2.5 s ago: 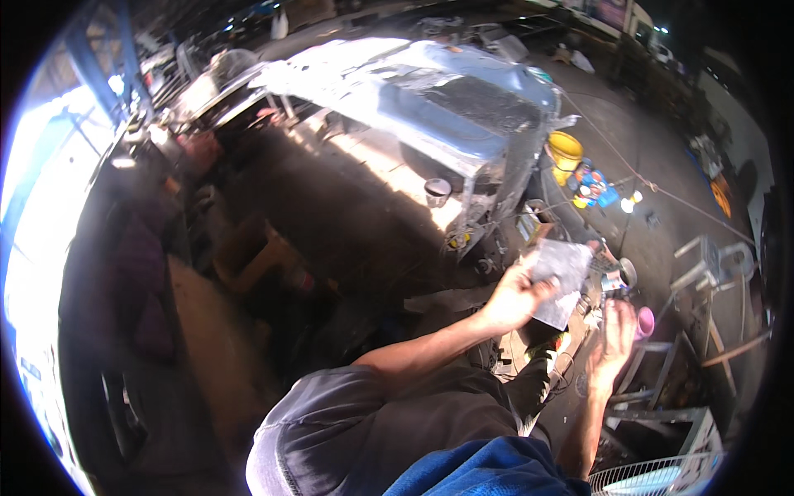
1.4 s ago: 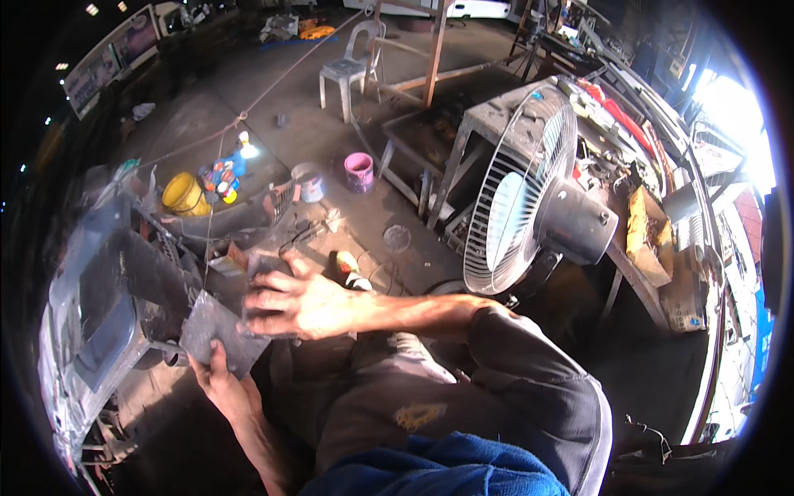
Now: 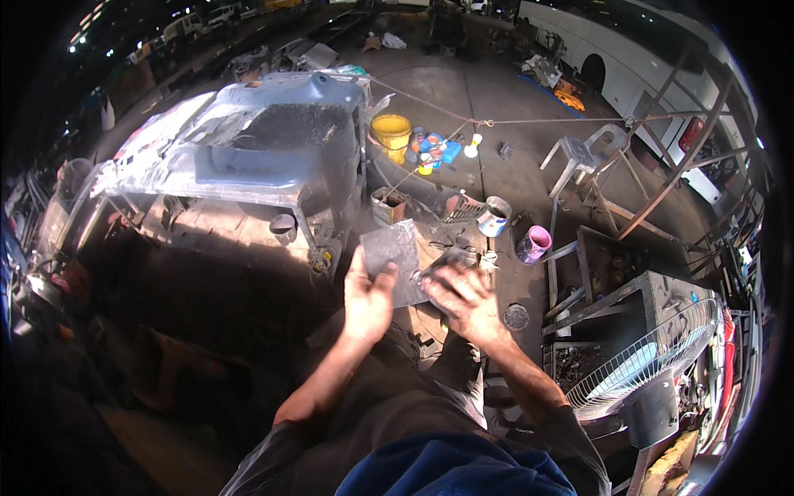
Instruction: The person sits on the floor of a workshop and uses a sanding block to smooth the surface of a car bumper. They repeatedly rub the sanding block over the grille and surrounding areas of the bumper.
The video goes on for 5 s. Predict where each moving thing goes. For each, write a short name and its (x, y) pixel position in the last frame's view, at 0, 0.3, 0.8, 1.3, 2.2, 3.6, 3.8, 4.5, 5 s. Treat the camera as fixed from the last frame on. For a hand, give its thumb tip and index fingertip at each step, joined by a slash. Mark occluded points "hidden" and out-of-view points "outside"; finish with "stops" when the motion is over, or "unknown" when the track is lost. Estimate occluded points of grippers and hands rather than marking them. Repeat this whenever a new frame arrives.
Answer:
flat metal putty spreader plates: (393, 260) (398, 248) (418, 249) (403, 257) (405, 255) (435, 204) (444, 183) (450, 173) (433, 174)
left hand: (392, 264)/(385, 243) (396, 253)/(389, 225) (412, 258)/(413, 235) (396, 259)/(392, 239) (397, 259)/(394, 236) (428, 206)/(430, 208) (438, 181)/(439, 184) (443, 172)/(444, 174) (432, 170)/(427, 170)
right hand: (458, 303)/(437, 282) (444, 294)/(439, 275) (449, 299)/(429, 275) (452, 290)/(440, 269) (461, 282)/(450, 267) (490, 259)/(485, 263) (512, 260)/(511, 264) (541, 251)/(542, 254) (541, 255)/(544, 257)

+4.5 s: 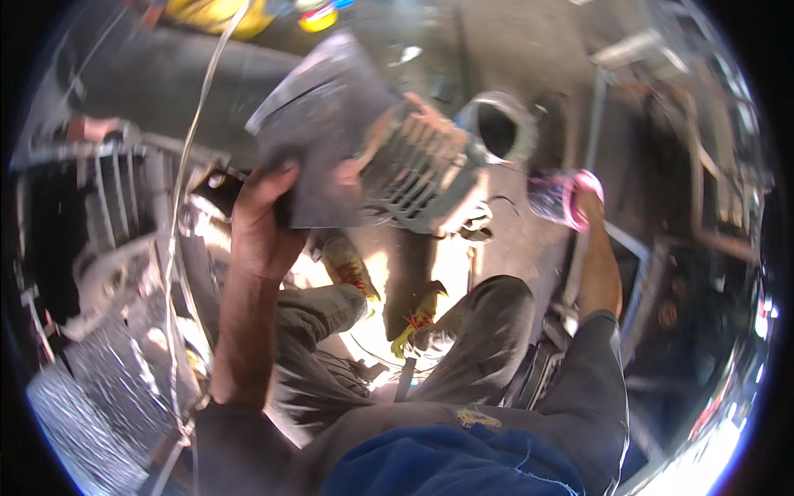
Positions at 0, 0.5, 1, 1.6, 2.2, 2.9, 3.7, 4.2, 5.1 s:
flat metal putty spreader plates: (325, 134) (252, 186) (276, 166) (351, 145) (331, 148) (270, 211) (282, 204) (262, 213) (237, 246)
small brown sanding piece: hidden hidden (560, 261) (410, 159) (375, 165) (407, 163) (313, 216) (357, 176) hidden
left hand: (283, 165)/(305, 138) (229, 200)/(224, 178) (259, 175)/(263, 153) (344, 162)/(351, 133) (310, 155)/(327, 143) (254, 224)/(263, 201) (277, 221)/(276, 199) (263, 231)/(259, 215) (239, 262)/(232, 249)
right hand: (575, 191)/(574, 192) (571, 188)/(575, 190) (562, 257)/(562, 254) (450, 180)/(428, 165) (393, 181)/(376, 155) (420, 167)/(409, 164) (318, 214)/(313, 218) (363, 174)/(359, 176) (396, 181)/(399, 153)

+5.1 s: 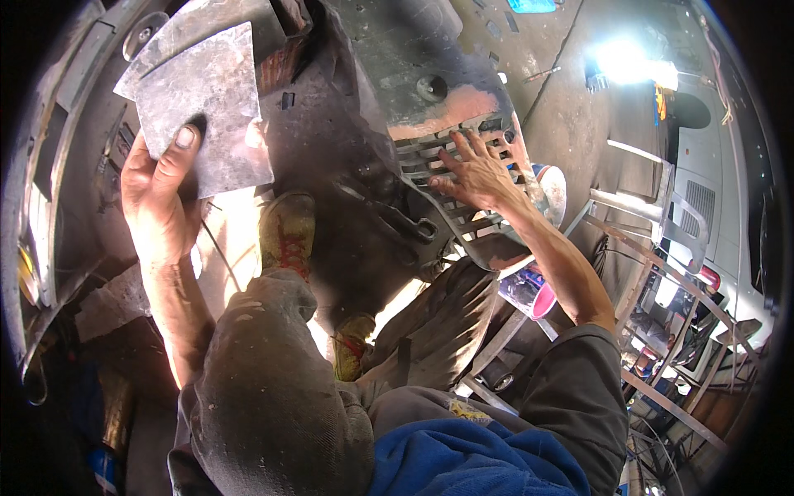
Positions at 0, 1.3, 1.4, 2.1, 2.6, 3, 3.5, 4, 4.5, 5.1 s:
flat metal putty spreader plates: (201, 105) (240, 56) (234, 53) (202, 58) (220, 58) (199, 86) (200, 96) (197, 93) stops
left hand: (186, 136)/(182, 107) (213, 94)/(209, 63) (207, 90)/(204, 57) (175, 84)/(176, 54) (179, 68)/(177, 40) (157, 94)/(160, 69) (160, 99)/(165, 74) (155, 101)/(162, 75) stops
right hand: (432, 181)/(444, 154) (535, 289)/(531, 291) (527, 286)/(523, 289) (510, 334)/(520, 323) (582, 258)/(585, 241) (453, 160)/(439, 160) (460, 163)/(434, 154) (444, 180)/(445, 157) (424, 190)/(446, 154) (428, 181)/(442, 153)

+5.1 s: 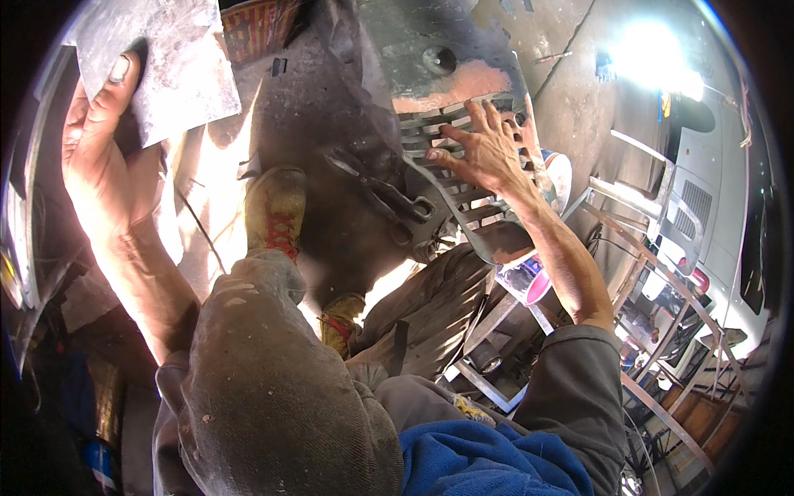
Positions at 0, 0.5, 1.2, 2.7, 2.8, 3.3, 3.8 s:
flat metal putty spreader plates: (161, 62) (155, 67) (378, 51) (376, 57) stops
left hand: (112, 76)/(122, 46) (110, 82)/(119, 53) (363, 41)/(373, 21) (364, 44)/(373, 28) stops
right hand: (430, 160)/(446, 130) (436, 157)/(456, 127) (426, 168)/(441, 131) (421, 173)/(440, 136) (426, 170)/(445, 134) (431, 155)/(445, 129) (430, 153)/(448, 129)

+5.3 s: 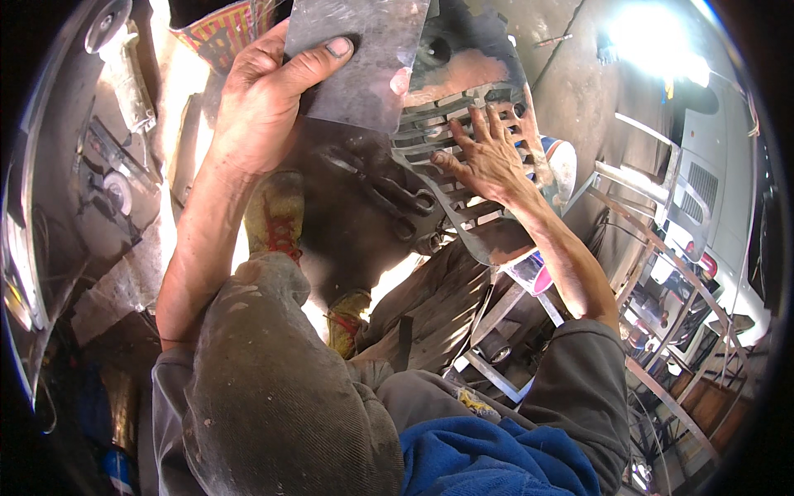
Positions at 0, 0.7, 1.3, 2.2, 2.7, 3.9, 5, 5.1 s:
right hand: (432, 162)/(449, 121) (423, 169)/(436, 134) (425, 155)/(442, 126) (437, 151)/(453, 121) (426, 152)/(443, 124) (430, 163)/(449, 122) (431, 164)/(455, 132) (429, 165)/(453, 135)

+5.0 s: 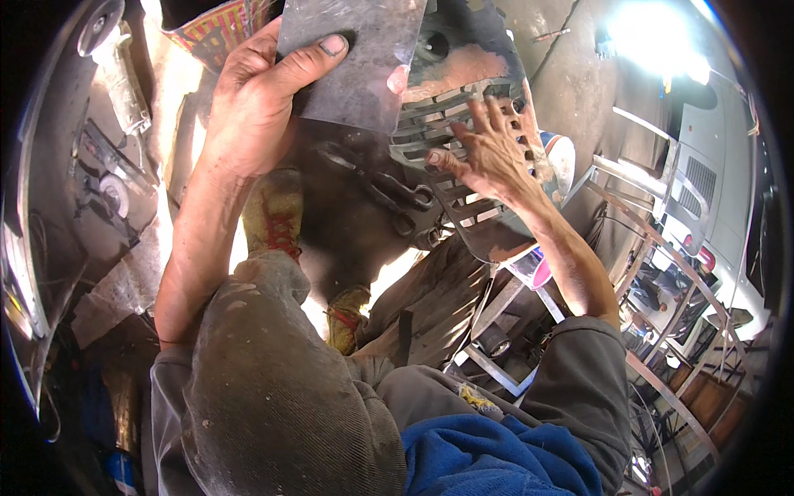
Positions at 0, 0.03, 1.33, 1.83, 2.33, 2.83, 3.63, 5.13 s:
flat metal putty spreader plates: (351, 60) (352, 54) (334, 29) (406, 30) (430, 38) (430, 21) (371, 28) (201, 34)
small brown sanding piece: hidden hidden hidden hidden (473, 98) (449, 101) (433, 103) hidden
left hand: (334, 42)/(351, 22) (334, 40)/(351, 21) (322, 27)/outside (397, 32)/(403, 10) (422, 41)/(429, 21) (407, 15)/outside (364, 22)/(371, 3) (158, 83)/(174, 46)
right hand: (430, 155)/(453, 123) (428, 156)/(451, 126) (549, 250)/(534, 267) (575, 225)/(599, 210) (483, 142)/(467, 107) (475, 131)/(481, 79) (445, 112)/(430, 107) (529, 240)/(525, 244)

